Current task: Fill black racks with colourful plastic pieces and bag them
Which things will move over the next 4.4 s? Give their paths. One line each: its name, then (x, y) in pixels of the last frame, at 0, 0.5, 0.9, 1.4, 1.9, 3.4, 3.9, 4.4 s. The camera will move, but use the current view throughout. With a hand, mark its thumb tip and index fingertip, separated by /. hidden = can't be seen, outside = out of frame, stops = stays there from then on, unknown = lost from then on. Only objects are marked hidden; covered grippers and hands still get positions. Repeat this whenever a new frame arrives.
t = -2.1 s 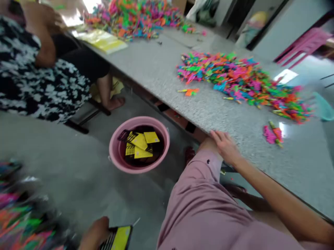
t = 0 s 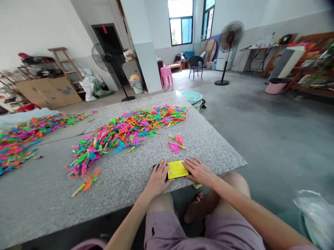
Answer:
black plastic rack with yellow card: (176, 169) (163, 173) (170, 166) (178, 162) (177, 162) (169, 169) (171, 169) (176, 170)
pink toy gun: (174, 147) (176, 150) (171, 146) (158, 167) (158, 169) (147, 178) (150, 178) (151, 177)
orange and pink toy gun: (179, 140) (179, 140) (179, 140) (179, 140) (179, 140) (182, 146) (166, 148) hidden
left hand: (174, 178)/(170, 167) (171, 180)/(168, 168) (186, 184)/(178, 167) (184, 183)/(179, 168) (184, 182)/(180, 168) (154, 181)/(153, 178) stops
right hand: (186, 177)/(182, 165) (185, 150)/(185, 150) (166, 159)/(170, 157) (152, 180)/(155, 177) (156, 180)/(157, 175) (177, 139)/(174, 140) (163, 154)/(162, 153) unknown

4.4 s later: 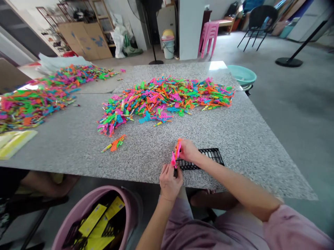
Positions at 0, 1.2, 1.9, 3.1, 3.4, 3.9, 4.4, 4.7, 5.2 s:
black plastic rack with yellow card: (199, 159) (200, 162) (200, 162) (197, 161) (204, 161) (205, 162) (207, 161) (207, 160) (203, 162)
pink toy gun: (174, 160) (173, 161) (173, 161) (177, 162) (180, 168) (179, 166) (179, 161) (180, 158) (178, 163)
orange and pink toy gun: hidden (175, 155) (175, 155) (181, 162) hidden hidden hidden hidden (183, 167)
bunch of colourful toy guns: (111, 123) (127, 121) (192, 123) (193, 119) stops
blue and orange toy gun: hidden hidden hidden (213, 147) (205, 159) (205, 162) (188, 166) (183, 166) (187, 170)
left hand: (176, 166)/(178, 164) (128, 111)/(127, 111) (172, 108)/(167, 106) (187, 162)/(185, 148) (188, 168)/(193, 156) (187, 171)/(192, 156) (189, 173)/(193, 155) (191, 174)/(194, 155) (191, 176)/(194, 164)

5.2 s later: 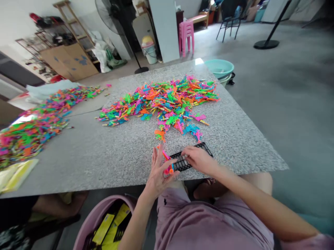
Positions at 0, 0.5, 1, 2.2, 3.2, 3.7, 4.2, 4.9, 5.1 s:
pink toy gun: (166, 163) (167, 165) (166, 169) (162, 166) (160, 167) (160, 167) (160, 167) (163, 170) (162, 173)
orange and pink toy gun: (170, 166) (170, 165) (170, 167) (165, 168) (164, 169) (164, 169) (164, 169) (166, 172) (165, 174)
blue toy gun: (190, 129) (190, 129) (190, 129) (190, 129) (168, 141) (146, 153) hidden hidden hidden
blue and pink toy gun: (197, 135) (197, 135) (197, 135) (201, 128) (199, 129) (197, 129) (193, 134) (176, 153) (170, 154)
left hand: (175, 172)/(176, 161) (182, 180)/(168, 152) (176, 181)/(165, 150) (169, 166)/(169, 159) (172, 170)/(166, 157) (150, 153)/(144, 143) (145, 157)/(140, 142) (171, 174)/(172, 167) (171, 174)/(170, 168)
right hand: (189, 153)/(184, 154) (175, 180)/(173, 166) (176, 173)/(176, 175) (201, 137)/(204, 135) unknown

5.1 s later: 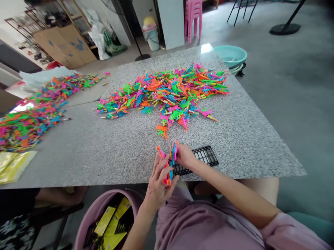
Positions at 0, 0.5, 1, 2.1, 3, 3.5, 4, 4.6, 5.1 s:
black plastic rack with yellow card: (195, 160) (192, 158) (187, 164) (190, 158) (188, 157) (187, 154) (188, 153) stops
blue and pink toy gun: (174, 153) (165, 154) (162, 156) (161, 152) (160, 151) (160, 150) stops
pink and orange toy gun: (183, 122) (183, 122) (184, 136) (183, 161) (177, 162) (184, 156) (181, 159) (171, 163) (166, 161)
left hand: (174, 175)/(174, 170) (173, 174)/(174, 167) (170, 173)/(171, 167) (168, 179)/(171, 165) (171, 174)/(172, 165) (171, 173)/(172, 165) (171, 172)/(172, 163) (171, 172)/(172, 162) (175, 172)/(167, 156)
right hand: (171, 157)/(170, 156) (166, 156)/(166, 157) (182, 135)/(186, 130) (177, 170)/(178, 167) (179, 167)/(178, 166) (181, 166)/(180, 165) (180, 167)/(180, 167) (179, 171)/(177, 168) (182, 167)/(176, 160)

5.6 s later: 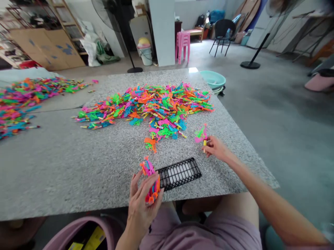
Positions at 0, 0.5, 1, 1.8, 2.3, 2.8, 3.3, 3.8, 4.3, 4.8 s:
black plastic rack with yellow card: (176, 174) (179, 175) (179, 174) (173, 175) (178, 171) (176, 171) (170, 175) stops
pink and green toy gun: (201, 135) (168, 168) (156, 176) (157, 174) (156, 170) (155, 167) hidden hidden hidden hidden
blue toy gun with orange tip: (182, 125) (182, 125) (182, 125) (188, 163) (169, 183) (162, 182) (151, 193) (149, 190) (154, 192) (146, 191)
green toy gun: (164, 132) (164, 132) (164, 132) (164, 132) (164, 132) (164, 132) (163, 153) (167, 142) (172, 168) (149, 170)
left hand: (158, 188)/(159, 179) (159, 189)/(161, 181) (159, 187)/(162, 178) (161, 189)/(162, 177) (160, 187)/(161, 172) (163, 190)/(163, 171) (160, 186)/(158, 178) (156, 190)/(156, 182) (157, 189)/(157, 181) (156, 188)/(157, 176)
right hand: (203, 148)/(202, 145) (163, 171)/(162, 169) unknown

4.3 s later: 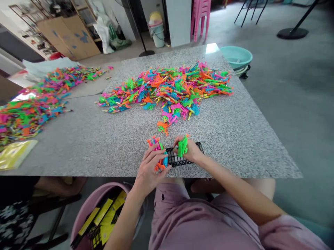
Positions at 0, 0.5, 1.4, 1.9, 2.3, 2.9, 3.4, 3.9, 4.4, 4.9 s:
black plastic rack with yellow card: (181, 155) (180, 154) (180, 154) (180, 151) (177, 151) (180, 149) (179, 150) (175, 151) (175, 154) (177, 150)
blue toy gun with orange tip: (165, 161) (160, 159) hidden hidden (157, 159) (159, 160) hidden hidden hidden hidden
green toy gun: (183, 147) (162, 146) (161, 146) (160, 145) (156, 144) (156, 142) (154, 142) (154, 146) (153, 146) hidden
orange and green toy gun: (163, 127) (163, 127) (166, 119) (167, 130) (167, 139) (168, 155) (166, 156) (162, 159) (160, 160) hidden
pink and blue toy gun: hidden hidden hidden (176, 136) (176, 136) (176, 136) (176, 136) (175, 135) (180, 124) (163, 144)
left hand: (168, 164)/(168, 157) (167, 163)/(168, 152) (169, 165)/(173, 155) (168, 170)/(172, 159) (167, 173)/(167, 146) (164, 162)/(167, 149) (163, 163)/(166, 146) (168, 161)/(169, 153) (164, 164)/(166, 156) (164, 163)/(167, 155)
right hand: (177, 150)/(175, 147) (165, 147)/(162, 147) (171, 130)/(169, 129) unknown

